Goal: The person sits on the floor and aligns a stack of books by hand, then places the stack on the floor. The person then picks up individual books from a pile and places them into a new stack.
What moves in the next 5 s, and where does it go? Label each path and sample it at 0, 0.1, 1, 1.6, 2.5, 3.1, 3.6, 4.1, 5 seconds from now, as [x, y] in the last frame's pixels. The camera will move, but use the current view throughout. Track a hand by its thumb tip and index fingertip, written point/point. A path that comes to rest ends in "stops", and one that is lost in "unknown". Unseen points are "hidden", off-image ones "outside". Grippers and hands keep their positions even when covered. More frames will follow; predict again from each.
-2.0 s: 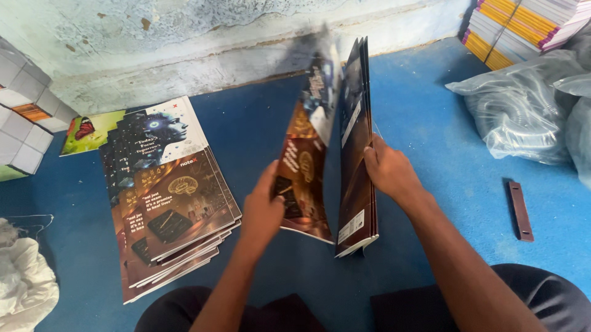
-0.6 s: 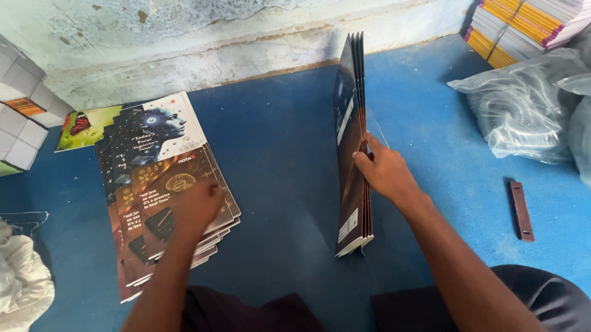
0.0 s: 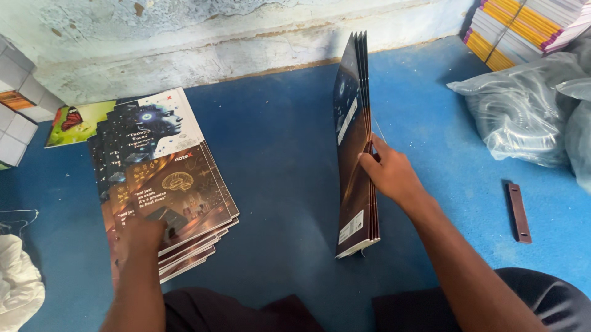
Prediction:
brown printed notebook: [175, 168] [175, 168] [174, 158] [254, 153] [335, 148] [350, 146] [349, 149] [350, 143] [351, 144]
left hand: [166, 225]/[134, 205] [168, 227]/[145, 229] [174, 205]/[162, 195] [243, 203]/[233, 165] [319, 202]/[321, 161] [358, 191]/[353, 179] [223, 191]/[218, 187] [176, 213]/[169, 209] [169, 236]/[136, 201]

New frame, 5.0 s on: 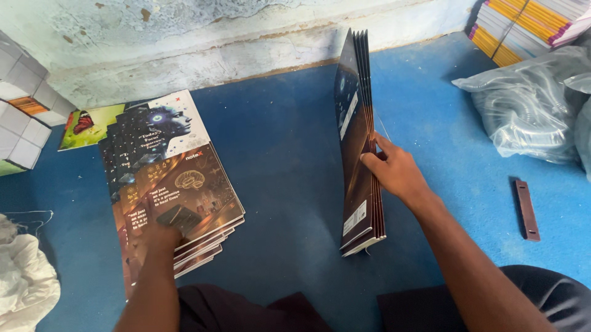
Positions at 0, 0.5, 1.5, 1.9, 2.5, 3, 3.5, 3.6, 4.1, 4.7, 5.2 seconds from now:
brown printed notebook: [182, 166] [186, 165] [233, 140] [288, 143] [347, 142] stops
left hand: [177, 236]/[144, 202] [183, 232]/[162, 223] [214, 203]/[202, 164] [262, 206]/[254, 169] [344, 204]/[335, 172] [353, 207]/[350, 191] [222, 194]/[216, 192] [202, 202]/[197, 200] [183, 226]/[145, 203] [185, 237]/[138, 229] [175, 231]/[151, 214]

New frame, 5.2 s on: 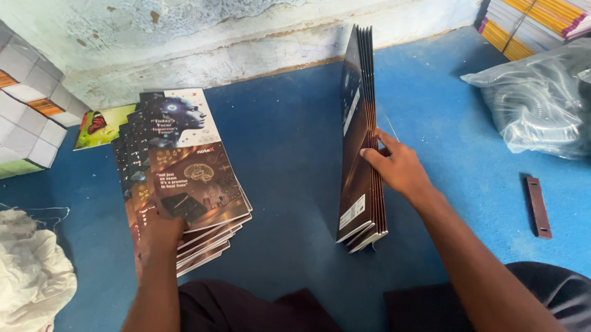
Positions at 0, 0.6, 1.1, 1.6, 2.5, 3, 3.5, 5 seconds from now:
brown printed notebook: [189, 156] [208, 136] [285, 128] [330, 140] [355, 137] stops
brown printed notebook: hidden hidden [186, 165] [186, 165] [186, 165] [186, 165] [185, 165] [200, 145]
left hand: [182, 226]/[159, 209] [198, 202]/[180, 166] [256, 205]/[243, 164] [308, 210]/[303, 168] [351, 245]/[353, 189] [249, 208]/[245, 187] [179, 214]/[164, 204] [189, 208]/[175, 177]

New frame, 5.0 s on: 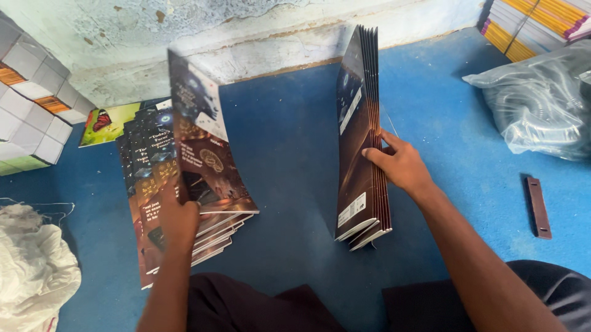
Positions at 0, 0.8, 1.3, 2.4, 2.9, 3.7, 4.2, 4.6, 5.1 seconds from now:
brown printed notebook: [203, 143] [317, 136] [351, 135] stops
brown printed notebook: hidden [192, 163] [192, 163] [192, 163] [192, 163] [189, 162] [188, 153] [207, 133] [282, 124]
left hand: [192, 205]/[178, 175] [285, 204]/[282, 168] [339, 206]/[339, 166] [264, 188]/[266, 174] [194, 202]/[191, 194] [191, 229]/[168, 223] [178, 213]/[162, 190] [193, 198]/[183, 171] [254, 198]/[249, 165]

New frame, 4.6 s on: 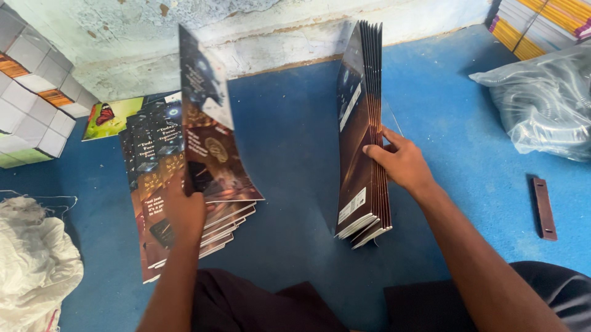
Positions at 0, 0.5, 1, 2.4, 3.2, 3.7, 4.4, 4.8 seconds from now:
brown printed notebook: [209, 129] [284, 120] [334, 138] [349, 132] stops
brown printed notebook: hidden [197, 158] [197, 158] [197, 158] [196, 159] [197, 155] [212, 130] [278, 125]
left hand: [195, 195]/[185, 167] [256, 195]/[251, 162] [318, 201]/[321, 166] [228, 198]/[224, 184] [198, 227]/[164, 221] [190, 218]/[183, 210] [209, 192]/[192, 154] [254, 198]/[248, 157]

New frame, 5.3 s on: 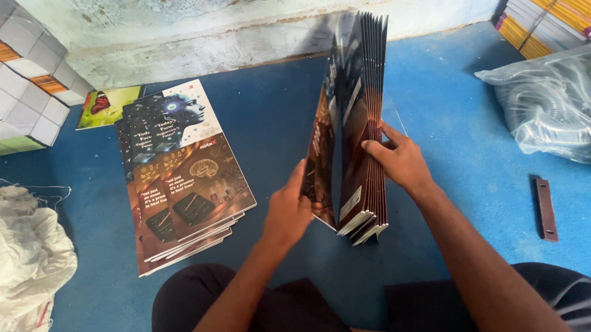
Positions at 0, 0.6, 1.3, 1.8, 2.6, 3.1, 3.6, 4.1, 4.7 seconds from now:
brown printed notebook: [324, 131] [352, 128] [352, 128] [350, 127] [352, 128] stops
brown printed notebook: [195, 156] [195, 156] [195, 156] [195, 156] [198, 155] [201, 153] [201, 142] [239, 123] [301, 123]
left hand: [303, 199]/[302, 156] [347, 206]/[352, 162] [316, 204]/[322, 175] [212, 187]/[210, 169] [202, 220]/[168, 204] [199, 217]/[165, 197] [192, 193]/[175, 176] [221, 180]/[208, 149] [279, 177]/[279, 138]

